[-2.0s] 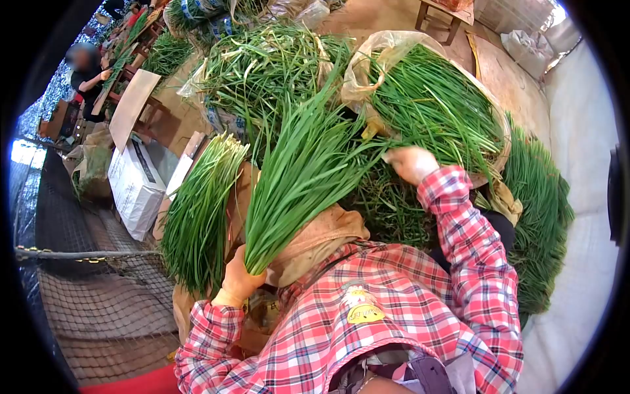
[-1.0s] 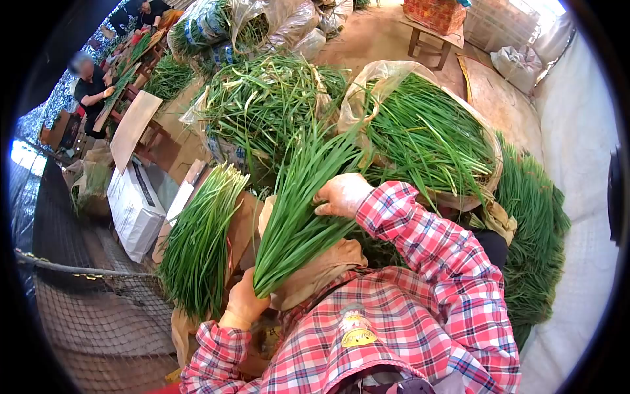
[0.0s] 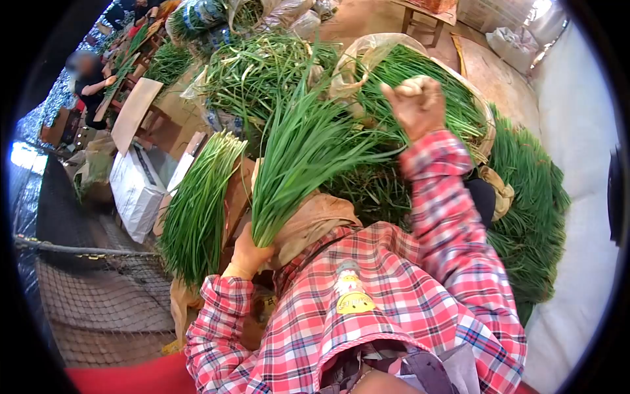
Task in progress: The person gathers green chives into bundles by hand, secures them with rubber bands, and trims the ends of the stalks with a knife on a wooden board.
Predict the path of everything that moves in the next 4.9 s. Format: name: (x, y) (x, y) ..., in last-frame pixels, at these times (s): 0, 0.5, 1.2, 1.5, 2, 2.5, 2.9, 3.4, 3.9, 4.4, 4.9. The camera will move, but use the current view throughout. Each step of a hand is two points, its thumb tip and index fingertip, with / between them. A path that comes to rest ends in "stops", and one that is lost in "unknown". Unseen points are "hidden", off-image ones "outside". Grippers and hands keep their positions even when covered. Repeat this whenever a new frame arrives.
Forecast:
handful of green chives: (298, 158) (302, 104) (120, 214) (163, 211) hidden hidden hidden hidden hidden hidden hidden
left hand: (273, 245)/(266, 229) (330, 197)/(309, 168) (191, 188)/(189, 179) (188, 187)/(157, 168) (197, 190)/(177, 174) (203, 189)/(177, 175) (205, 192)/(178, 178) (203, 199)/(191, 187) (192, 211)/(185, 199) (210, 191)/(180, 177) (215, 196)/(184, 176)
right hand: (423, 83)/(416, 92) (317, 160)/(299, 147) (160, 184)/(146, 173) (198, 179)/(182, 177) (204, 166)/(214, 161) (215, 169)/(229, 160) (245, 133)/(246, 129) (187, 219)/(181, 211) (204, 211)/(200, 206) (204, 146)/(204, 143) (248, 185)/(249, 187)

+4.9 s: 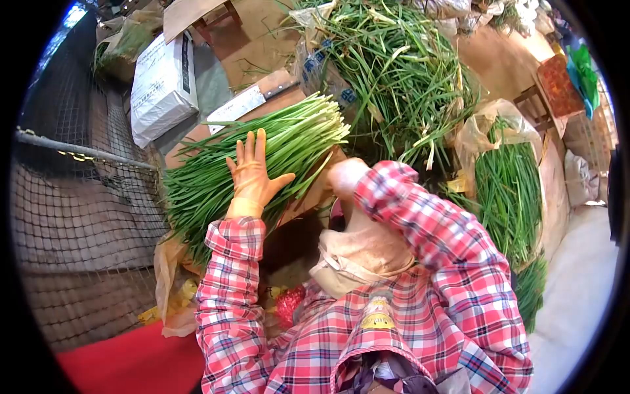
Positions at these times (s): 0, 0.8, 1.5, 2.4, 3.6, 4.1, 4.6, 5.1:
right hand: (338, 188)/(333, 187) (305, 207)/(308, 199) (327, 153)/(332, 148) (347, 145)/(348, 139) (424, 150)/(425, 141) (319, 181)/(319, 180) (329, 182)/(314, 177) (319, 186)/(311, 182)

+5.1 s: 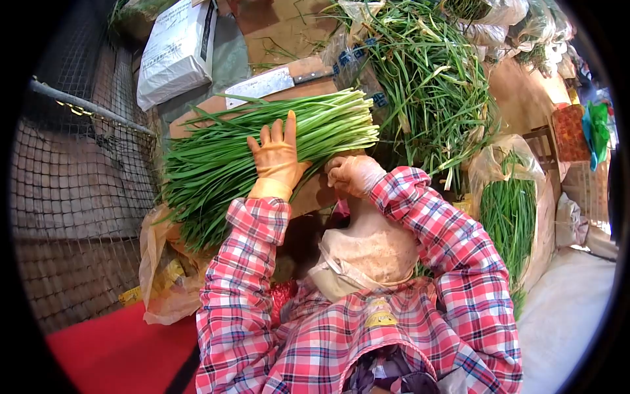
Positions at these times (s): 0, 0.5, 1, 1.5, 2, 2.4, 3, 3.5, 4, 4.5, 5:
large bundle of green chives: (258, 153) (258, 153) (258, 153) (273, 146) (259, 158) (258, 166) (268, 166) (264, 165) (256, 168) (256, 168) (261, 164)
red band: hidden hidden hidden hidden (272, 110) (277, 120) (304, 119) (296, 117) (298, 123) (298, 124) hidden
right hand: (339, 185)/(330, 179) (333, 181)/(327, 179) (324, 160)/(320, 155) (303, 138)/(304, 135) (312, 141)/(314, 137) (310, 145)/(317, 141) (310, 149)/(315, 142) (295, 142)/(298, 147) stops

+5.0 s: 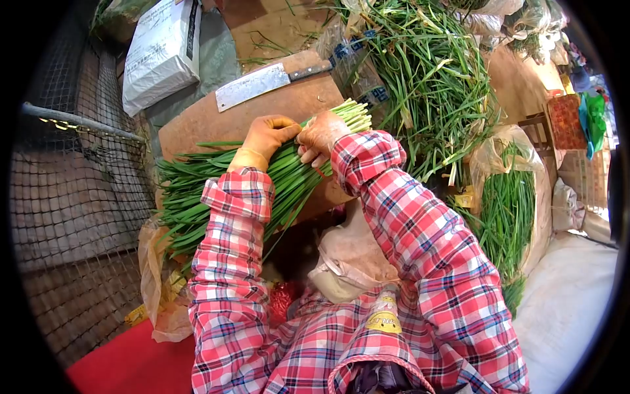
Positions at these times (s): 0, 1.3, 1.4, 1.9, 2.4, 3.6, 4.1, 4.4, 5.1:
large bundle of green chives: (261, 172) (307, 161) (309, 161) (261, 181) (148, 74) (266, 185) (266, 166) (269, 154) (261, 152)
red band: hidden hidden hidden (310, 165) (337, 126) (323, 155) (313, 165) (306, 171) (290, 187)
left hand: (296, 129)/(299, 128) (311, 188)/(293, 134) (308, 178)/(293, 123) (315, 209)/(317, 193) (270, 196)/(252, 125) (327, 204)/(324, 185) (318, 179)/(300, 122) (309, 158)/(288, 102) (275, 188)/(246, 119)
right hand: (297, 139)/(299, 149) (311, 161)/(305, 152) (318, 153)/(308, 140) (278, 131)/(291, 101) (316, 194)/(346, 68) (396, 148)/(388, 150) (333, 157)/(334, 158) (321, 130)/(317, 150) (312, 82)/(302, 57)

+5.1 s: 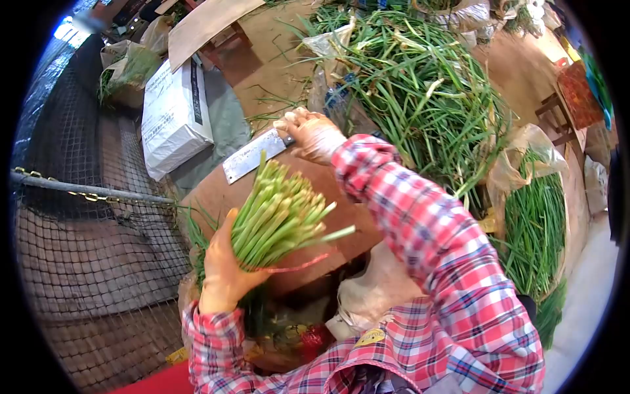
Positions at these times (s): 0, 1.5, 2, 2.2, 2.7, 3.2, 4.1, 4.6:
large bundle of green chives: (261, 231) hidden (268, 228) (264, 231) (255, 247) (261, 243) (269, 227) (483, 266)
red band: (281, 269) hidden (344, 234) (338, 235) (323, 235) (333, 233) (265, 250) (494, 390)
cleaver knife: (261, 152) (366, 207) (357, 198) (345, 183) (354, 195) (380, 153) hidden hidden
right hand: (301, 149)/(285, 126) (397, 261)/(399, 239) (377, 240)/(386, 235) (361, 222)/(367, 214) (370, 238)/(379, 227) (393, 198)/(400, 187) (334, 227)/(343, 165) unknown

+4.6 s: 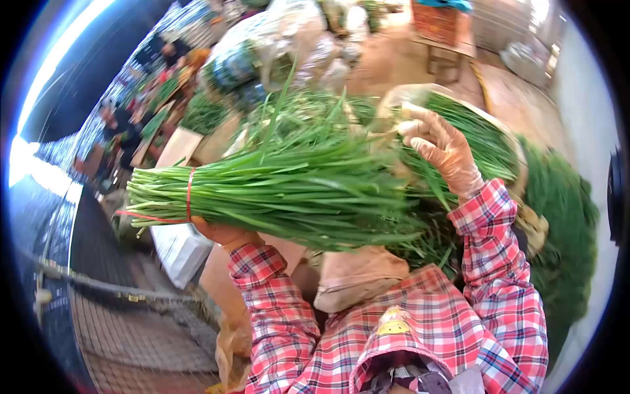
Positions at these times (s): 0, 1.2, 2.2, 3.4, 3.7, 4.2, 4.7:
large bundle of green chives: (276, 194) (350, 210) (346, 213) (375, 220) (376, 223) stops
red band: (189, 195) (254, 189) (307, 187) (342, 210) (348, 211) (355, 214) (354, 214)
left hand: (191, 222)/(197, 183) (260, 207)/(254, 182) (299, 199)/(318, 172) (337, 209)/(352, 189) (341, 209)/(353, 194) (348, 206)/(360, 196) (350, 209)/(360, 191)
right hand: (405, 151)/(399, 115) (415, 209)/(415, 202) (378, 195)/(372, 189) (352, 187)/(346, 172) (352, 169)/(358, 160) (369, 151)/(364, 133) (373, 189)/(354, 165)

